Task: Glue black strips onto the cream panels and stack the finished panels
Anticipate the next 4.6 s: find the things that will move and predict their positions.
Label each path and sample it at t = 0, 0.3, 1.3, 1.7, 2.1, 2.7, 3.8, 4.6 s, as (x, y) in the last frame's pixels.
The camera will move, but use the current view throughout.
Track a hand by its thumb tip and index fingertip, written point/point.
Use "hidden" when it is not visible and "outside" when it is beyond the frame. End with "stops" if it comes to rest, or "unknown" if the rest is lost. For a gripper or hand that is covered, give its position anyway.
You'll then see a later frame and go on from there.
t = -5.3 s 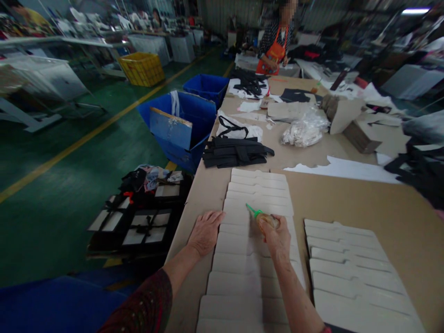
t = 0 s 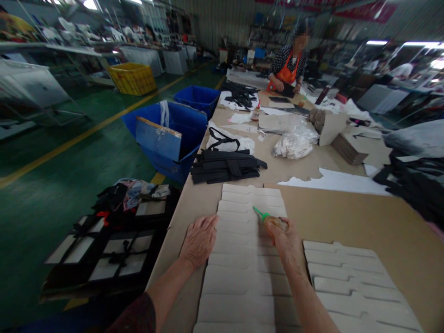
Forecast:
glue bottle with green nozzle: (272, 225) (262, 223) (261, 222) (246, 221) (243, 219) (294, 218) (273, 213) (248, 210)
right hand: (270, 222)/(277, 219) (260, 219)/(268, 217) (259, 218)/(266, 217) (244, 217)/(252, 215) (241, 216)/(248, 214) (292, 214)/(302, 214) (270, 210)/(279, 208) (246, 207)/(253, 205)

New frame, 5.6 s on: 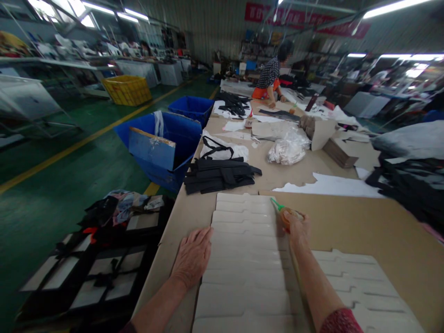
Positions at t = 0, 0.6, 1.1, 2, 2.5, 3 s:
glue bottle with green nozzle: (287, 216) (268, 214) (253, 211) (246, 212) (250, 212) (266, 212)
right hand: (284, 211)/(294, 212) (265, 209)/(274, 207) (254, 207)/(262, 204) (244, 208)/(252, 206) (248, 208)/(256, 205) (265, 209)/(273, 207)

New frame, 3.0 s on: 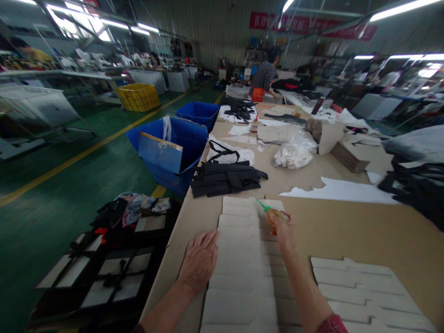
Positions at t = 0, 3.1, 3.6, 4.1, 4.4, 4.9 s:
glue bottle with green nozzle: (273, 216) outside outside outside outside hidden
right hand: (271, 213)/(280, 212) outside outside outside outside unknown

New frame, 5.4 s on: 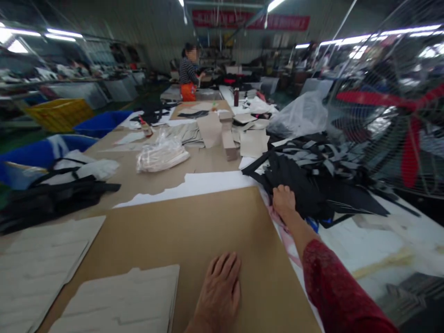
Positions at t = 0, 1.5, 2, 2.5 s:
bunch of black strips: hidden (306, 159) (289, 173) (285, 177)
right hand: (276, 193)/(274, 193) (300, 171)/(302, 170) (283, 182)/(281, 182) (280, 189)/(278, 188)

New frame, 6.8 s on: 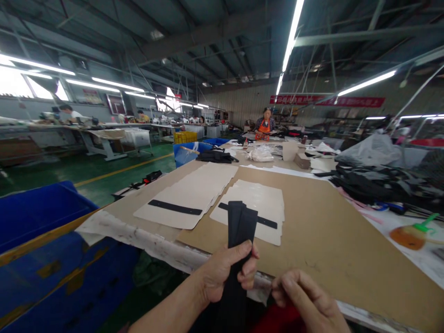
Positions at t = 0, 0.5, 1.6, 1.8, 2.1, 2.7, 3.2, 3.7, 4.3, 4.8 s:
bunch of black strips: (238, 259) (239, 233) (270, 256) (271, 257) (269, 260) (225, 251) (213, 235) (211, 237) (211, 250) (227, 267)
single black strip: hidden hidden hidden (281, 243) (282, 252) (347, 251) (304, 249) (311, 255) (323, 264) (373, 289)
cream panel with black strip: (250, 222) (250, 222) (250, 222) (250, 222) (250, 222) (250, 222) (250, 222) (250, 221) (258, 228) (286, 254)
left hand: (253, 243)/(257, 255) (216, 197)/(219, 207) (281, 252)/(287, 282) (282, 253)/(283, 288) (283, 252)/(287, 282) (232, 251)/(239, 255) (225, 225)/(231, 221) (225, 229)/(230, 224) (226, 248)/(236, 242) (240, 266)/(254, 260)
right hand: (285, 273)/(278, 278) (260, 302)/(249, 266) (291, 230)/(290, 221) (290, 233)/(289, 223) (287, 240)/(286, 243) (334, 209)/(334, 216) (284, 209)/(283, 209) unknown

